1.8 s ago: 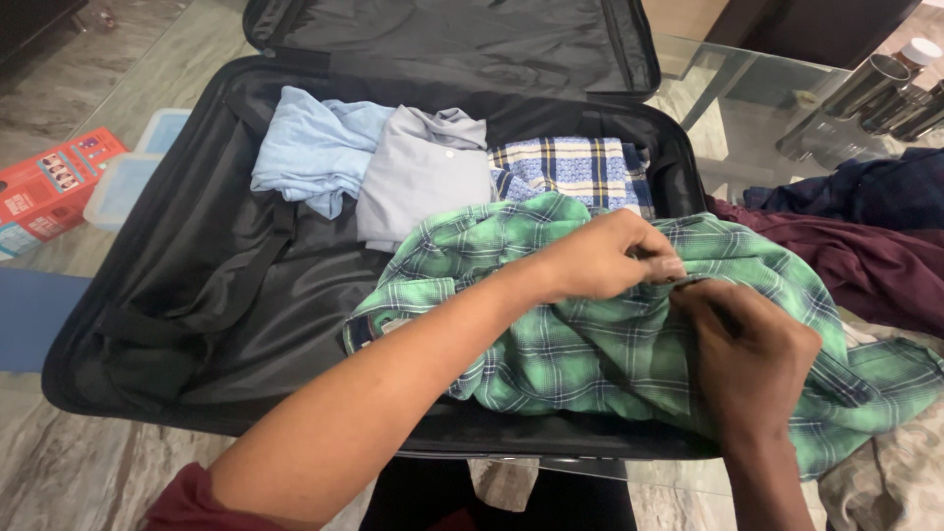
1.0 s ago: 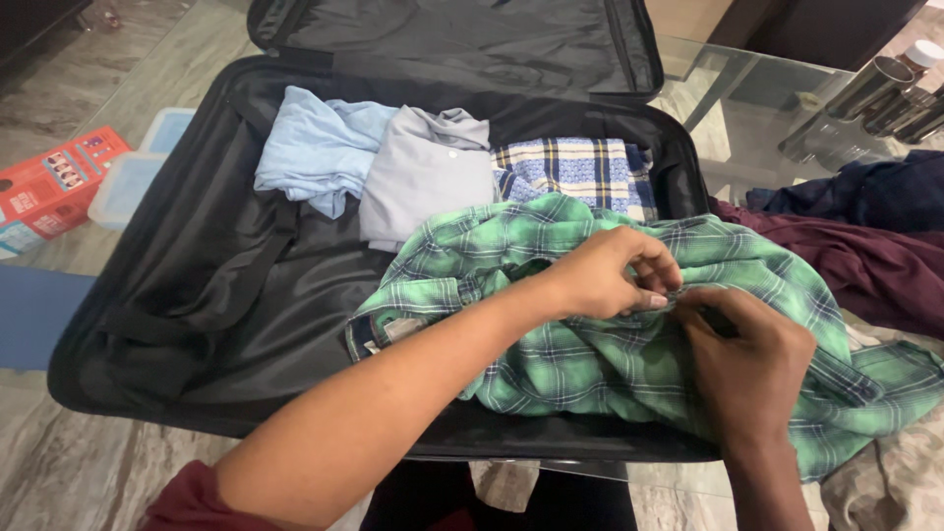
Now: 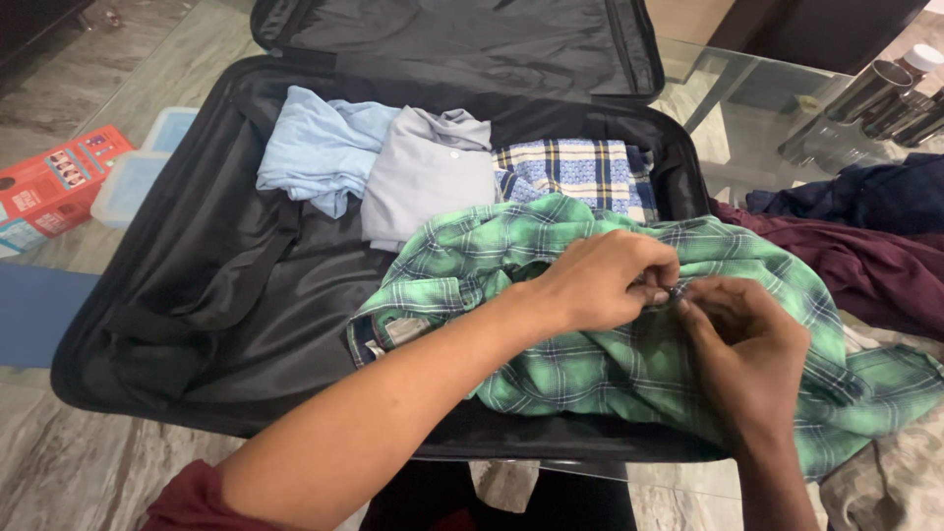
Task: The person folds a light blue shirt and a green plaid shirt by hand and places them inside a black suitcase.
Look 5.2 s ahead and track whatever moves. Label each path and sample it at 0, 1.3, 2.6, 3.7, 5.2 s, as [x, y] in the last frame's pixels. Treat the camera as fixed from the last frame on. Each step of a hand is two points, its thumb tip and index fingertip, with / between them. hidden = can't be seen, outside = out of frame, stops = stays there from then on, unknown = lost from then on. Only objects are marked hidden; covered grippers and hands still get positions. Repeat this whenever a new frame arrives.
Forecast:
green plaid shirt: [619, 342] [621, 332] [620, 333] [622, 341] [603, 321]
left hand: [659, 296]/[663, 281] [667, 269]/[661, 269] [641, 286]/[664, 288] [655, 277]/[652, 279] [666, 277]/[658, 258]
right hand: [683, 304]/[692, 286] [684, 292]/[689, 285] [663, 307]/[679, 274] [669, 300]/[687, 289] [682, 308]/[690, 289]

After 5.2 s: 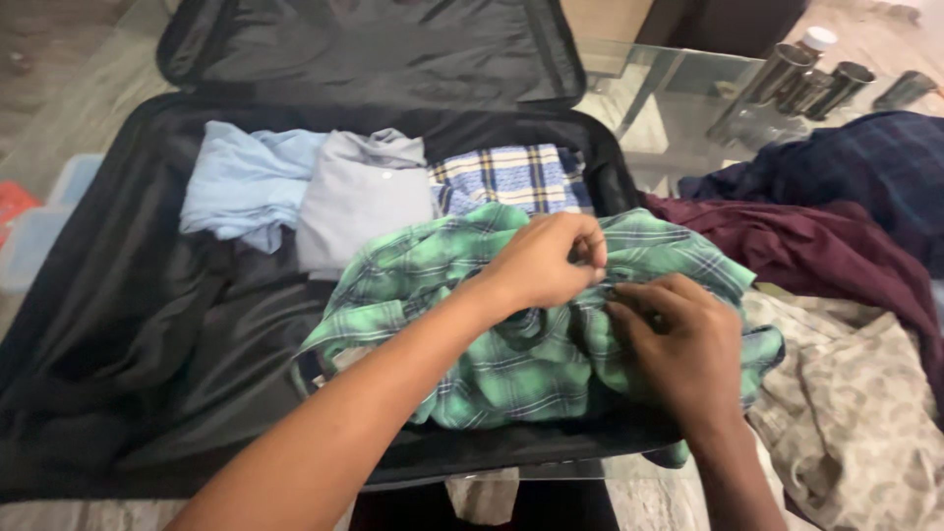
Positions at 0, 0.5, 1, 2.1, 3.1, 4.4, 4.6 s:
green plaid shirt: [546, 327] [526, 332] [515, 336] [520, 335] [519, 335] [517, 350] [514, 350]
left hand: [599, 277]/[590, 260] [605, 289]/[602, 272] [629, 263]/[621, 258] [618, 264]/[626, 267] [614, 274]/[627, 276] [631, 291]/[645, 275] [619, 290]/[643, 272]
right hand: [615, 307]/[621, 287] [618, 303]/[623, 290] [652, 282]/[651, 272] [645, 285]/[646, 285] [627, 290]/[656, 284] [651, 290]/[678, 281] [648, 289]/[687, 281]

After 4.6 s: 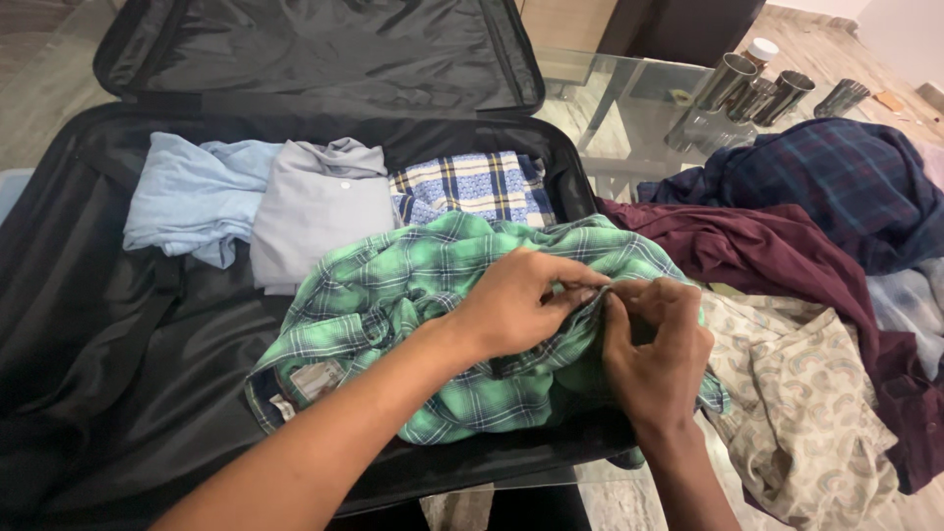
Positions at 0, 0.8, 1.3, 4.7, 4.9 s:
green plaid shirt: [484, 361] [478, 328] [493, 274] [438, 233] [485, 296]
left hand: [584, 298]/[607, 279] [352, 219]/[343, 210] [368, 263]/[340, 248] [455, 4]/outside [459, 161]/[460, 85]
right hand: [612, 296]/[648, 287] [669, 273]/[690, 281] [439, 340]/[449, 324] [649, 210]/[612, 205] [702, 284]/[671, 287]

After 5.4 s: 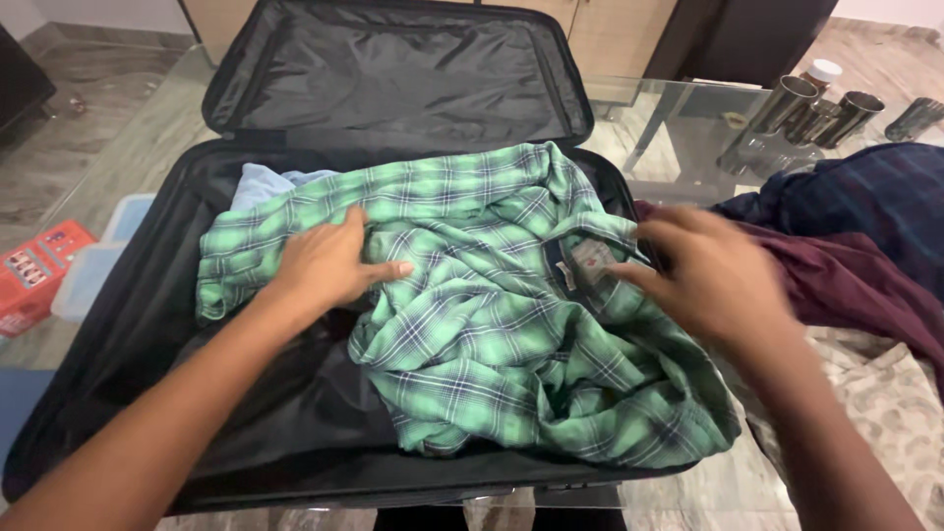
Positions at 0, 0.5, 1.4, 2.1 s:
green plaid shirt: [494, 310] [487, 311] [502, 286] [517, 290]
left hand: [413, 272]/[354, 224] [395, 306]/[369, 297] [316, 199]/[313, 201] [416, 377]/[407, 357]
right hand: [614, 277]/[640, 240] [619, 292]/[613, 282] [769, 215]/[806, 207] [747, 365]/[713, 342]

